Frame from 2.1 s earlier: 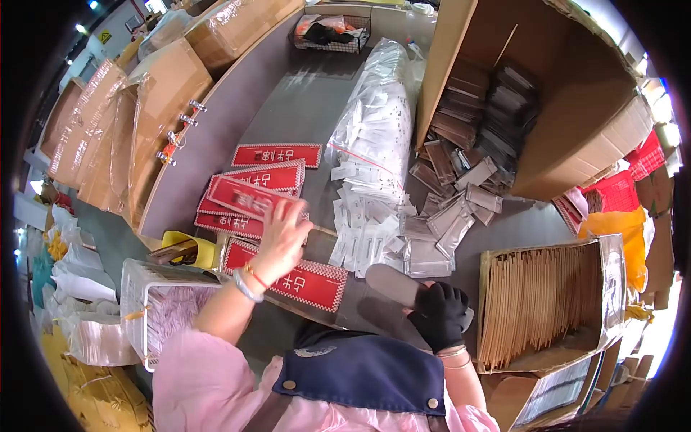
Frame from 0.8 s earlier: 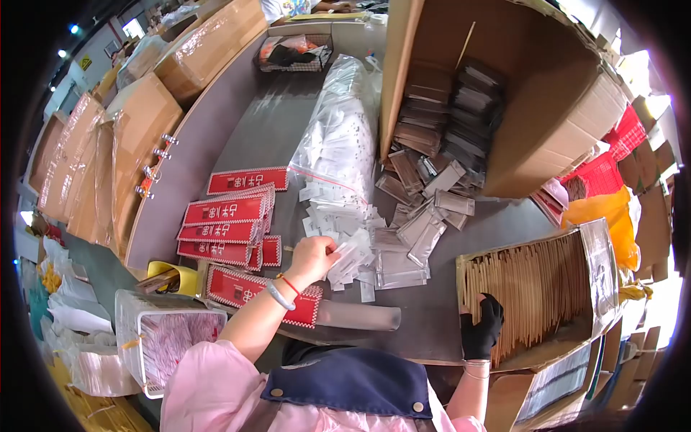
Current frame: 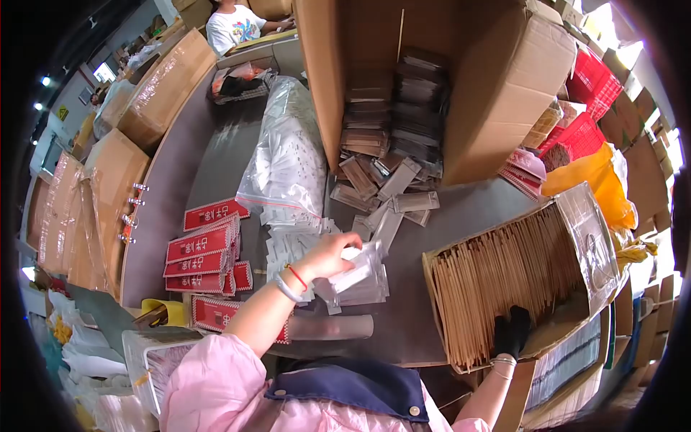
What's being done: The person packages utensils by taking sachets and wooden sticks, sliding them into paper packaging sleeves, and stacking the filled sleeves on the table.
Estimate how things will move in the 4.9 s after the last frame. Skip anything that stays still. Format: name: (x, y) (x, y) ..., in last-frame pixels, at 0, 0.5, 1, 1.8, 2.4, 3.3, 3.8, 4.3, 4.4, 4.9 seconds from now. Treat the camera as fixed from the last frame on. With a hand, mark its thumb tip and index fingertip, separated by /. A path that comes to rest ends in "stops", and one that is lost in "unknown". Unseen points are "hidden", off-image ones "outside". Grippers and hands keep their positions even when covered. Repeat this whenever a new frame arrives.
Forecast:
flat metal guide strip: (326, 327) (326, 327) (326, 327) (344, 324) (350, 328) (320, 328) (320, 328) (320, 328) (320, 328) (345, 316)
red paper sleeve: (235, 319) (235, 319) (239, 319) (247, 325) (195, 249) stops
red paper sleeve: hidden hidden hidden hidden (228, 318) (231, 320) (231, 320) (235, 319) (240, 320) (256, 324)
pair of wooden chopsticks: hidden hidden hidden hidden hidden hidden hidden (345, 326) (331, 324) hidden
small white sachet: (354, 255) (334, 264) (324, 334) hidden hidden hidden hidden hidden hidden hidden
clear flat packet: (358, 270) (348, 264) (342, 327) hidden hidden hidden hidden hidden hidden hidden
small white sachet: hidden hidden hidden hidden hidden (311, 264) (344, 261) (320, 330) (315, 332) hidden
clear flat packet: hidden hidden hidden hidden hidden (346, 265) (361, 263) (343, 325) (336, 326) hidden
left hand: (353, 265)/(360, 250) (347, 282)/(347, 273) (296, 340)/(292, 315) (305, 337)/(307, 334) (291, 329)/(266, 294) (303, 271)/(300, 268) (341, 272)/(337, 260) (286, 343)/(282, 314) (294, 344)/(291, 316) (308, 333)/(312, 307)
right hand: (500, 317)/(513, 309) (513, 313)/(521, 305) (384, 332)/(378, 322) (335, 344)/(335, 313) (337, 345)/(343, 316) (501, 310)/(512, 302) (510, 310)/(517, 303) (390, 334)/(378, 323) (375, 331)/(369, 321) (335, 326)/(339, 311)

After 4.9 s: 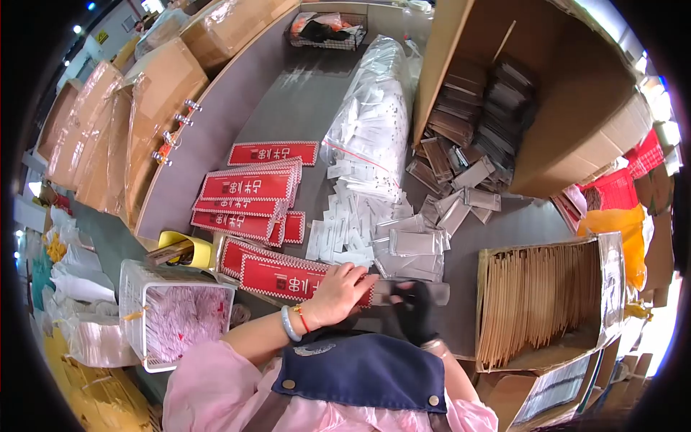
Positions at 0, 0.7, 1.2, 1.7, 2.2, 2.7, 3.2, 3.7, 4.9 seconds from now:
flat metal guide strip: (397, 293) (408, 301) (356, 295) (375, 297) stops
red paper sleeve: (300, 283) (240, 191) stops
small white sachet: hidden hidden hidden hidden hidden hidden (379, 240) (423, 240) (384, 298)
clear flat packet: hidden hidden hidden hidden hidden hidden (425, 245) (430, 243) (385, 301)
left hand: (360, 303)/(374, 277) (339, 294)/(325, 253) (335, 285)/(319, 247) (353, 241)/(347, 224) (346, 237)/(342, 212) (350, 243)/(348, 231) (365, 244)/(362, 241) (412, 255)/(418, 233) (366, 305)/(367, 298)
right hand: (391, 301)/(399, 286) (399, 319)/(415, 291) (354, 313)/(366, 282) (440, 297)/(457, 280) (460, 305)/(475, 292) (484, 321)/(506, 309) (524, 327)/(539, 323) (524, 322)/(529, 317) (451, 306)/(450, 296)

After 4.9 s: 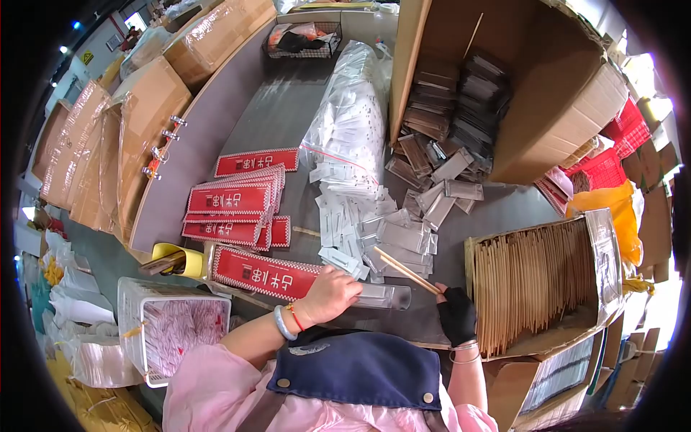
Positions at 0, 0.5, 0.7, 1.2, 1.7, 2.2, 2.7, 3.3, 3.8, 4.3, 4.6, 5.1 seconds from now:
flat metal guide strip: (365, 295) (365, 295) (365, 295) (365, 295) (390, 286) (401, 292) (356, 295) stops
red paper sleeve: (270, 276) (270, 276) (270, 276) (290, 282) (282, 264) (221, 208) (221, 208) (217, 209) (236, 191) (236, 172) (249, 158) hidden
pile of red paper sleeves: (233, 213) (233, 213) (233, 213) (233, 213) (233, 213) (233, 213) (233, 213) (228, 209) (241, 191) (238, 180) (252, 166) (299, 77)
pair of wooden chopsticks: (409, 272) (406, 273) (397, 286) (381, 290) hidden hidden hidden hidden hidden hidden hidden hidden
left hand: (355, 301)/(355, 293) (360, 299)/(356, 296) (324, 269)/(319, 247) (347, 305)/(353, 273) (348, 291)/(351, 289) (325, 288)/(307, 251) (327, 290)/(307, 248) (275, 234)/(264, 195) (265, 225)/(244, 177) (268, 233)/(239, 182) (272, 214)/(250, 173) (292, 140)/(285, 121)
right hand: (439, 296)/(438, 285) (437, 297)/(436, 287) (429, 303)/(427, 294) (409, 291)/(410, 289) (383, 308)/(392, 276) (391, 309)/(405, 282) (335, 308)/(347, 281) (397, 291)/(409, 271) (400, 287)/(411, 268) (408, 288)/(419, 270) (408, 283)/(419, 261) (414, 281)/(425, 264)

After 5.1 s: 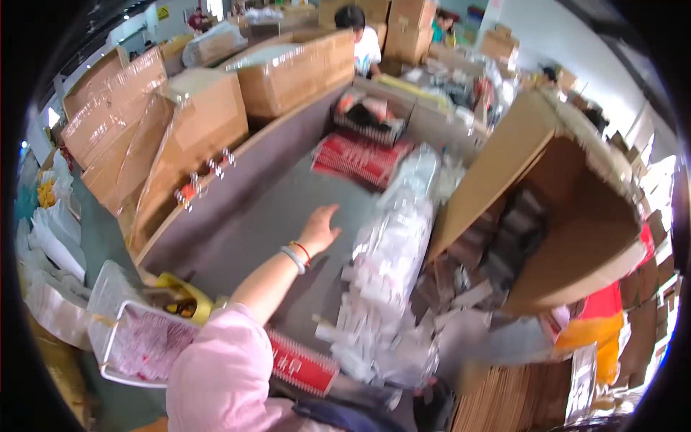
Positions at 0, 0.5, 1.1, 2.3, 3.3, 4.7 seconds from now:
flat metal guide strip: (362, 393) (362, 393) (362, 393) (362, 393) (388, 402) (364, 396)
red paper sleeve: (294, 363) (294, 363) (294, 363) (294, 364) (270, 271) (270, 271)
small white sachet: hidden (340, 336) (413, 347) (361, 390) hidden hidden
clear flat packet: hidden hidden (421, 352) (369, 391) hidden hidden
left hand: (337, 229)/(337, 207) (329, 340)/(331, 331) (402, 358)/(410, 346) (344, 400)/(360, 377) (334, 383)/(327, 345) (386, 347)/(382, 342)
right hand: (414, 394)/(429, 383) (425, 410)/(438, 399) (488, 421)/(493, 421) (395, 396)/(396, 392) (383, 415)/(401, 396) (494, 421)/(502, 418)

